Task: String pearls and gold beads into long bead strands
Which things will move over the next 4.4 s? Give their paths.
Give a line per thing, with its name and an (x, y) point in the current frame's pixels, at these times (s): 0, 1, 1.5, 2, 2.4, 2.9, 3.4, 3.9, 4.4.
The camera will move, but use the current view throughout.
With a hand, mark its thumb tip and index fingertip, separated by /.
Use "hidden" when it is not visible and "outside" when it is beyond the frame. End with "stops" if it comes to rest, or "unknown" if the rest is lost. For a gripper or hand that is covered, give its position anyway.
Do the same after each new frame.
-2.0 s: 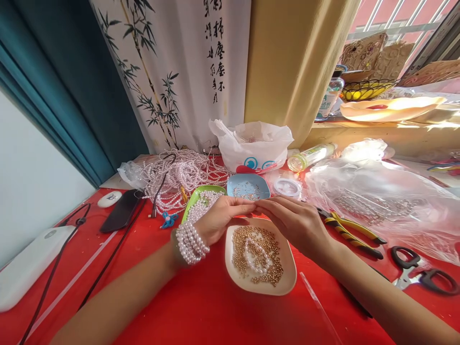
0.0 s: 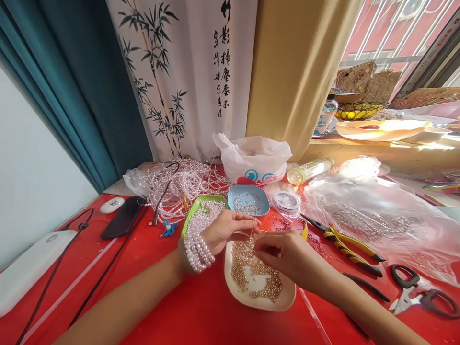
short pearl and gold bead strand: (249, 251) (238, 253) (228, 257) (227, 258) (227, 258) (227, 259) (232, 255) hidden hidden
left hand: (259, 225)/(260, 225) (262, 220)/(262, 221) (263, 223)/(262, 226) (264, 225)/(263, 229) (263, 225)/(263, 229) (263, 226)/(265, 227) (264, 223)/(259, 223) (271, 231)/(275, 230) (273, 239)/(275, 234)
right hand: (263, 251)/(263, 263) (264, 237)/(268, 238) (264, 236)/(269, 238) (265, 237)/(271, 238) (265, 237)/(271, 239) (265, 236)/(272, 238) (266, 231)/(272, 231) (272, 226)/(268, 222) (274, 228)/(274, 232)

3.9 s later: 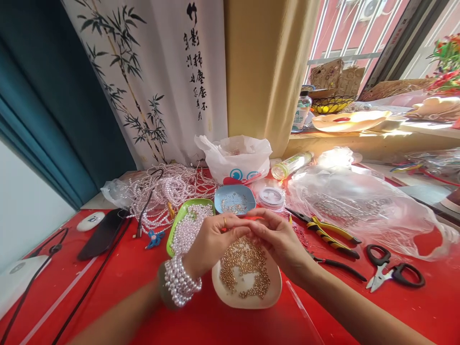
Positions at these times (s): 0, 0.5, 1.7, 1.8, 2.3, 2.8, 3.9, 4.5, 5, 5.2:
short pearl and gold bead strand: hidden hidden (220, 264) (220, 264) (218, 255) (217, 259) (219, 259) (219, 259) (221, 252) (216, 234)
black-handled pliers: (332, 265) (332, 265) (312, 221) (306, 207) (268, 236) (274, 242) (278, 255) (277, 254) (285, 241) (320, 234)
left hand: (250, 229)/(255, 227) (253, 236)/(256, 231) (247, 226)/(245, 225) (247, 226)/(245, 225) (245, 224)/(244, 221) (246, 224)/(245, 223) (245, 221)/(245, 218) (245, 221)/(245, 218) (246, 213)/(246, 212) (246, 200)/(247, 200)
right hand: (251, 224)/(249, 219) (252, 226)/(254, 229) (322, 222)/(304, 217) (319, 205)/(299, 203) (274, 251)/(260, 244) (268, 247)/(257, 240) (274, 238)/(261, 252) (275, 241)/(266, 252) (285, 225)/(275, 235) (320, 217)/(303, 221)

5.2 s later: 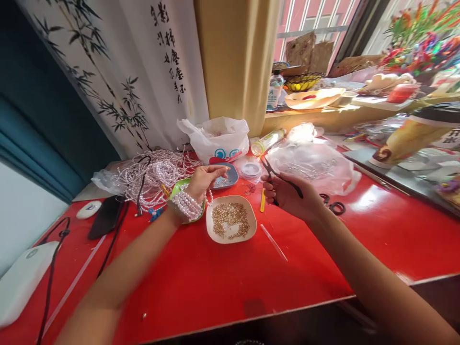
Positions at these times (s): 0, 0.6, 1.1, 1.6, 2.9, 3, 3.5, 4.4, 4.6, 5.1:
short pearl and gold bead strand: (209, 196) (221, 192) (207, 189) (207, 190) (208, 196) (208, 197) (210, 197) (213, 195) (215, 195) (215, 191)
black-handled pliers: (277, 181) (296, 185) (253, 183) (248, 182) (253, 183) (253, 184) (254, 185) (251, 186) stops
left hand: (230, 168)/(231, 169) (242, 166)/(242, 167) (227, 162)/(230, 163) (226, 162)/(229, 164) (234, 169)/(235, 167) (235, 170)/(234, 168) (233, 172)/(234, 172) (232, 174)/(230, 173) (236, 171)/(234, 171) (234, 168)/(233, 166)
right hand: (281, 173)/(269, 176) (297, 184)/(282, 185) (257, 184)/(243, 189) (249, 177)/(236, 182) (253, 179)/(245, 185) (253, 179)/(245, 186) (255, 182)/(249, 190) (249, 186)/(249, 196) (248, 188)/(247, 191) (250, 185)/(250, 196)

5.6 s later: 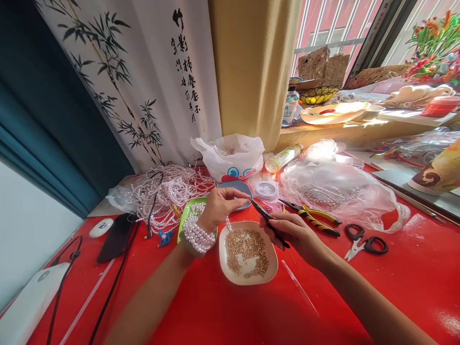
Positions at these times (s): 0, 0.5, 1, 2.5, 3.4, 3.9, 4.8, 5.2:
short pearl and gold bead strand: (229, 224) (227, 224) (230, 219) (243, 218) (241, 214) (241, 214) (244, 248) (244, 248)
black-handled pliers: (270, 220) (271, 218) (273, 219) (276, 216) (278, 214) (275, 214) (274, 224) (266, 225)
left hand: (250, 201)/(250, 198) (253, 202)/(250, 198) (243, 200)/(252, 199) (250, 202)/(254, 201) (251, 202)/(256, 197) (250, 201)/(255, 197) (237, 206)/(239, 209) (180, 192)/(191, 190)
right hand: (270, 222)/(264, 229) (273, 221)/(267, 228) (276, 222)/(271, 230) (276, 222)/(272, 230) (277, 223)/(265, 215) (274, 223)/(267, 223) (276, 234)/(280, 222) (222, 199)/(219, 204)

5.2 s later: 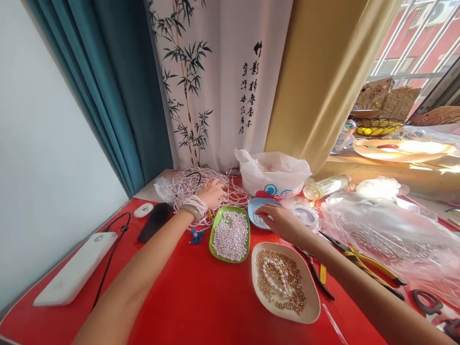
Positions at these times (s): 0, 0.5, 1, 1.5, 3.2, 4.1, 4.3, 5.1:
tangled bunch of long pearl strands: (201, 194) (200, 195) (204, 188) (207, 189) (211, 188) (199, 173) (200, 172) (203, 191)
left hand: (217, 198)/(227, 198) (194, 158)/(199, 165) (193, 151)/(195, 158) (201, 150)/(203, 159) (214, 167)/(222, 160) (181, 110)/(182, 97) (181, 105)/(183, 95) (191, 166)/(194, 166)
right hand: (263, 217)/(257, 220) (220, 199)/(221, 195) (245, 148)/(244, 153) (253, 122)/(261, 132) (254, 170)/(248, 174) (266, 123)/(263, 125) (281, 95)/(277, 102) (256, 189)/(259, 193)

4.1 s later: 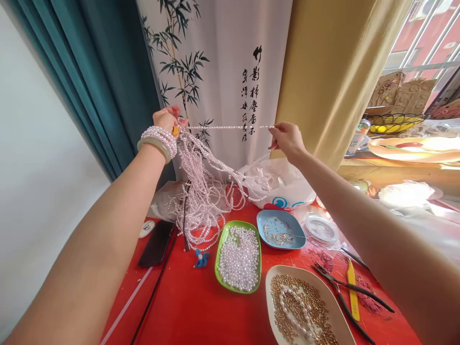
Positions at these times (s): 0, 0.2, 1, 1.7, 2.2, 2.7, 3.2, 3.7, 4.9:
tangled bunch of long pearl strands: (201, 187) (202, 186) (206, 206) (208, 207) (207, 208) (208, 207) (207, 210) (202, 206) (208, 205)
left hand: (179, 122)/(179, 109) (179, 117)/(180, 107) (192, 179)/(196, 179) (211, 183)/(215, 172) (207, 184)/(217, 179) (213, 182)/(213, 174) (212, 183)/(215, 184) (190, 170)/(189, 174) (206, 171)/(203, 173)
right hand: (271, 130)/(267, 133) (287, 100)/(282, 107) (264, 204)/(268, 208) (216, 173)/(215, 176) (226, 166)/(237, 179) (230, 181)/(235, 188) (228, 184)/(239, 188) unknown

